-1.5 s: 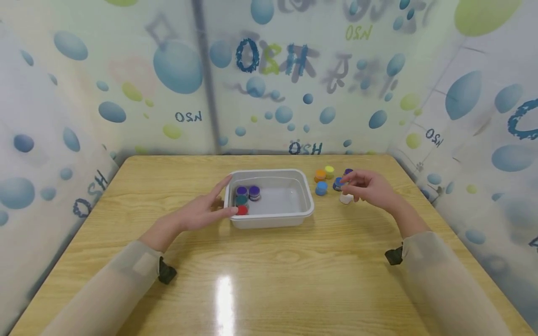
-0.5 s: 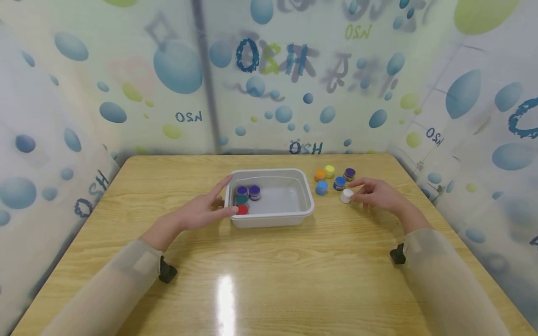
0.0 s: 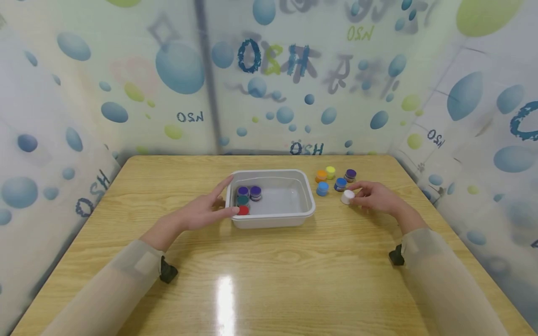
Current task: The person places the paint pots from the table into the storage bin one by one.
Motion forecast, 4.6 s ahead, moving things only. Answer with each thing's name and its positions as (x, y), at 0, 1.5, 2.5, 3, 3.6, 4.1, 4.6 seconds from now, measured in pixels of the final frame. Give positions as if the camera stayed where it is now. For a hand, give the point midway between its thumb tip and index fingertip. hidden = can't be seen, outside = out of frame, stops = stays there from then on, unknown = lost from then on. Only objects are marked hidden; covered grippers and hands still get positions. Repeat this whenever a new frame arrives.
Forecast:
white paint pot: (348, 197) (308, 182) (262, 187) (255, 192) (255, 202) stops
right hand: (345, 197) (304, 184) (258, 188) (251, 192) (252, 200) (251, 200) (249, 196)

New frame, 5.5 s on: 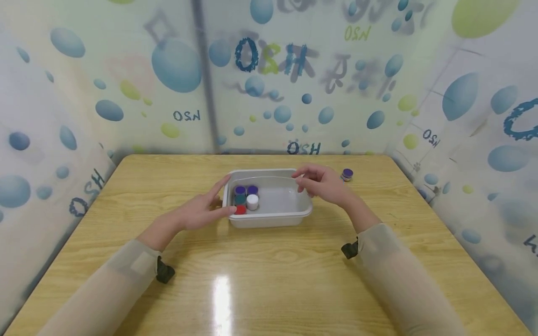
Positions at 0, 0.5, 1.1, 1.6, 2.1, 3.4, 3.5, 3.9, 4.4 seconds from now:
light blue paint pot: (320, 188) (320, 188) (320, 188) (320, 188) (320, 188) (331, 192) (331, 191) (323, 187) (299, 188)
right hand: (291, 179) (321, 186) (329, 189) (320, 187) (315, 186) (328, 192) (328, 190) (320, 187) (296, 187)

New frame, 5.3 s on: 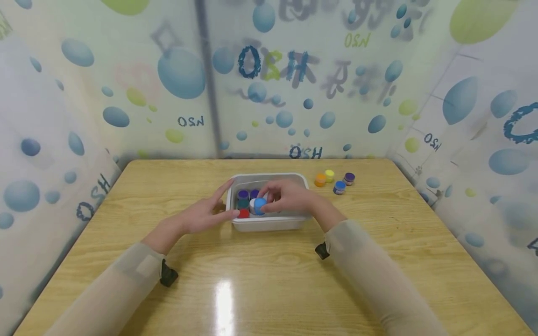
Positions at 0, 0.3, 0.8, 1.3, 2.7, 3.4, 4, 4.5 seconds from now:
right hand: (256, 206) (252, 210) (251, 213) (251, 213) (260, 192) (316, 192) (340, 189) (337, 185)

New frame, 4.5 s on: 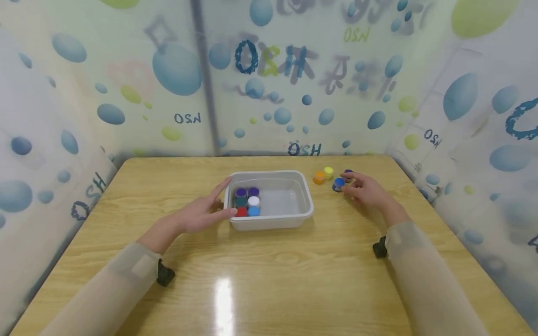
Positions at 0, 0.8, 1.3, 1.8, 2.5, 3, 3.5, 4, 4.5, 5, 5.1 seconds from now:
dark blue paint pot: (339, 185) (338, 191) (336, 186) (307, 181) (272, 183) (270, 187) (270, 191) (268, 194) stops
right hand: (336, 183) (333, 190) (330, 186) (303, 182) (267, 183) (264, 186) (264, 192) (264, 194) (264, 193) (265, 187) (266, 184)

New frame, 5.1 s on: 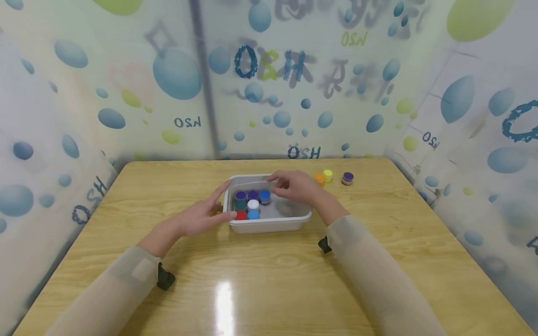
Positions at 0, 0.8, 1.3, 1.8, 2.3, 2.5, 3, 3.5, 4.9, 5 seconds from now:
purple-lidded paint pot: (347, 178) (347, 178) (347, 178) (347, 177) (347, 179) (347, 181) (348, 187) (335, 185) (265, 195) (266, 198)
right hand: (266, 187) (321, 185) (343, 183) (345, 175) (344, 177) (344, 180) (344, 187) (331, 187) (261, 197) (261, 199)

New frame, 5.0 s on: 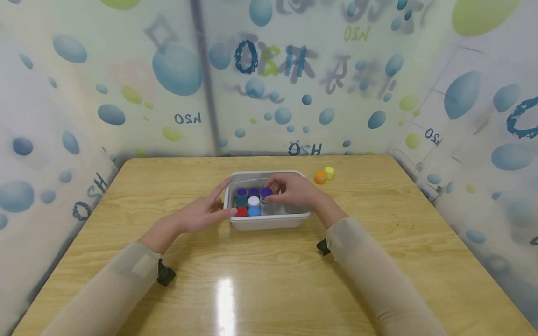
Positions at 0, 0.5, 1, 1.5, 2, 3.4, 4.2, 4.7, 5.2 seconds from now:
right hand: (261, 196) (262, 201) (262, 202) (262, 201) (263, 192) (325, 181) (315, 177) (319, 183) (309, 175)

